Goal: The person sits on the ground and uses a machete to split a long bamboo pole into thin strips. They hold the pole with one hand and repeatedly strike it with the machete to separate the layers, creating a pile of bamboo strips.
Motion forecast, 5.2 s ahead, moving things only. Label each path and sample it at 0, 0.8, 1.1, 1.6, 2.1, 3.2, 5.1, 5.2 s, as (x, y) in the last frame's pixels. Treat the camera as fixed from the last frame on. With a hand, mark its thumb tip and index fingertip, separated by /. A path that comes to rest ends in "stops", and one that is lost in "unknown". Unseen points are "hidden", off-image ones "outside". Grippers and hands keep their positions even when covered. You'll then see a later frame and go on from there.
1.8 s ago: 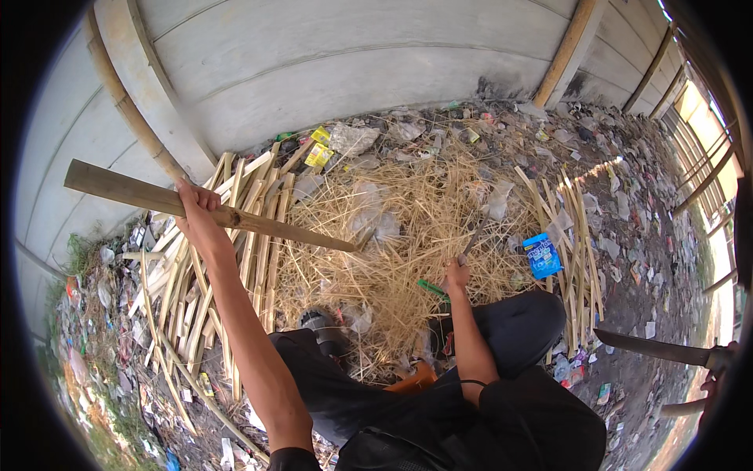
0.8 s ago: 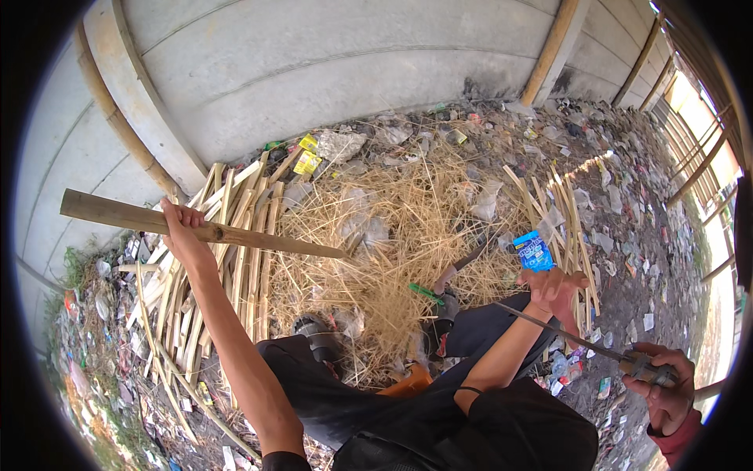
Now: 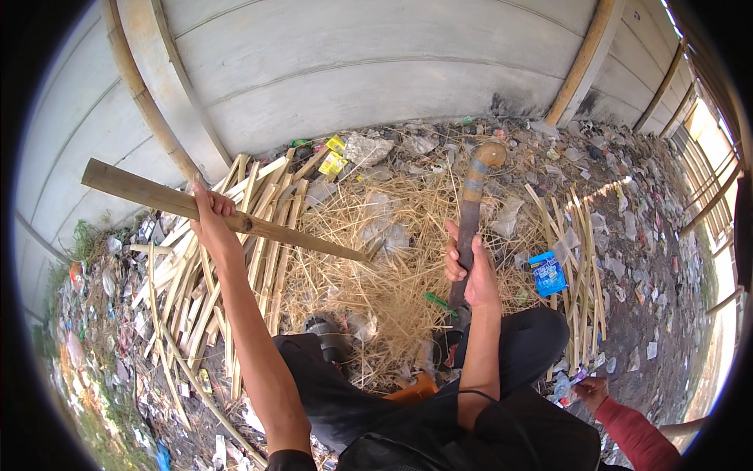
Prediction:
wide pointed bamboo slat: (233, 220) (251, 208) (249, 208) (229, 220) (228, 223) (223, 266) (285, 206) (279, 209)
machete with banded wooden handle: (469, 224) (409, 278) stops
dark machete: (494, 276) (509, 274) (536, 265) (565, 298) (582, 355) hidden hidden hidden
left hand: (194, 183)/(209, 206) (205, 174)/(219, 198) (197, 179)/(211, 204) (204, 178)/(217, 201) (193, 187)/(206, 208) (107, 264)/(126, 281) (128, 275)/(139, 294) (127, 277)/(139, 296)
right hand: (480, 238)/(450, 224) (469, 282)/(482, 286) (497, 256)/(503, 259) (599, 292)/(601, 299) (599, 339)/(604, 341) (402, 252)/(385, 224) (481, 189)/(489, 190) (481, 188)/(490, 189)

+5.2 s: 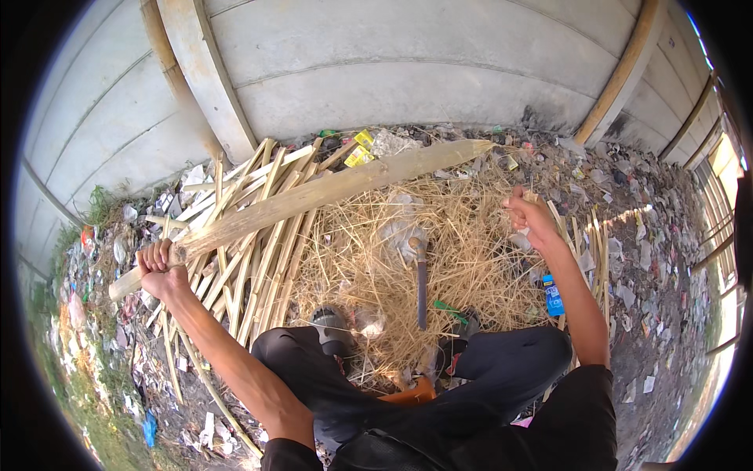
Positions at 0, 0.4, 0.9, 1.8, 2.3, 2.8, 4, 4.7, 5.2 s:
wide pointed bamboo slat: (300, 199) (270, 227) (248, 234) (214, 238) (276, 110) (357, 236) (385, 196) (136, 163) (222, 223)
green utility knife: (449, 310) (449, 310) (449, 306) (490, 271) (537, 226) (546, 207) (593, 220) (526, 226) (537, 216)
left hand: (138, 250)/(148, 270) (131, 250)/(144, 268) (138, 221)/(154, 243) (155, 197)/(170, 227) (293, 159)/(290, 177) (387, 231)/(377, 219) (261, 221)/(299, 230) (158, 154)/(156, 136) (217, 267)/(224, 256)
right hand: (505, 201)/(514, 202) (531, 246)/(539, 229) (450, 313)/(452, 305) (493, 372)/(500, 368) (533, 220)/(524, 211) (493, 182)/(483, 174) (555, 195)/(547, 197) (504, 234)/(498, 204) (507, 238)/(499, 194)

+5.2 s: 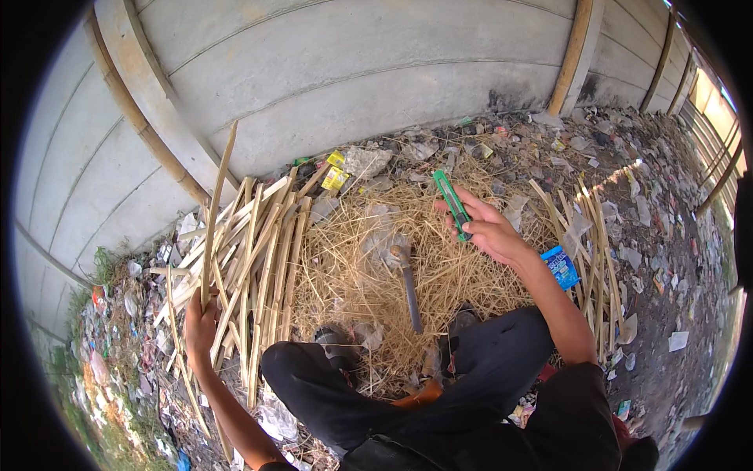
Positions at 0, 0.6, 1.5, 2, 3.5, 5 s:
wide pointed bamboo slat: (207, 265) (223, 309) (237, 320) (240, 317) (366, 296) (411, 315)
green utility knife: (453, 205) (436, 215) (423, 232) (427, 225) (446, 221) (483, 192)
left hand: (210, 304)/(214, 294) (236, 347)/(240, 337) (248, 364)/(251, 350) (251, 357)/(255, 343) (353, 348)/(365, 364) (393, 364)/(391, 367)
right hand: (466, 229)/(450, 187) (457, 243)/(435, 201) (438, 244)/(423, 223) (440, 235)/(429, 222) (446, 230)/(444, 221) (488, 178)/(468, 189)

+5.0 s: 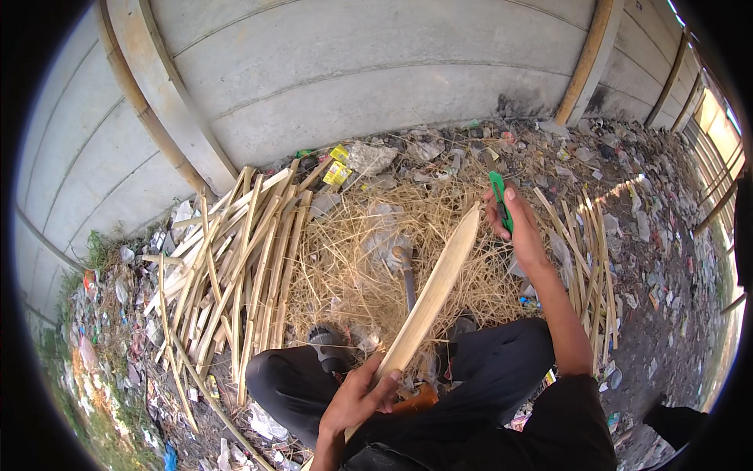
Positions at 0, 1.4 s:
wide pointed bamboo slat: (418, 324) (394, 302)
green utility knife: (501, 201) (432, 289)
left hand: (397, 373)/(395, 376) (388, 358)/(383, 342)
right hand: (508, 188)/(485, 197) (423, 302)/(426, 282)

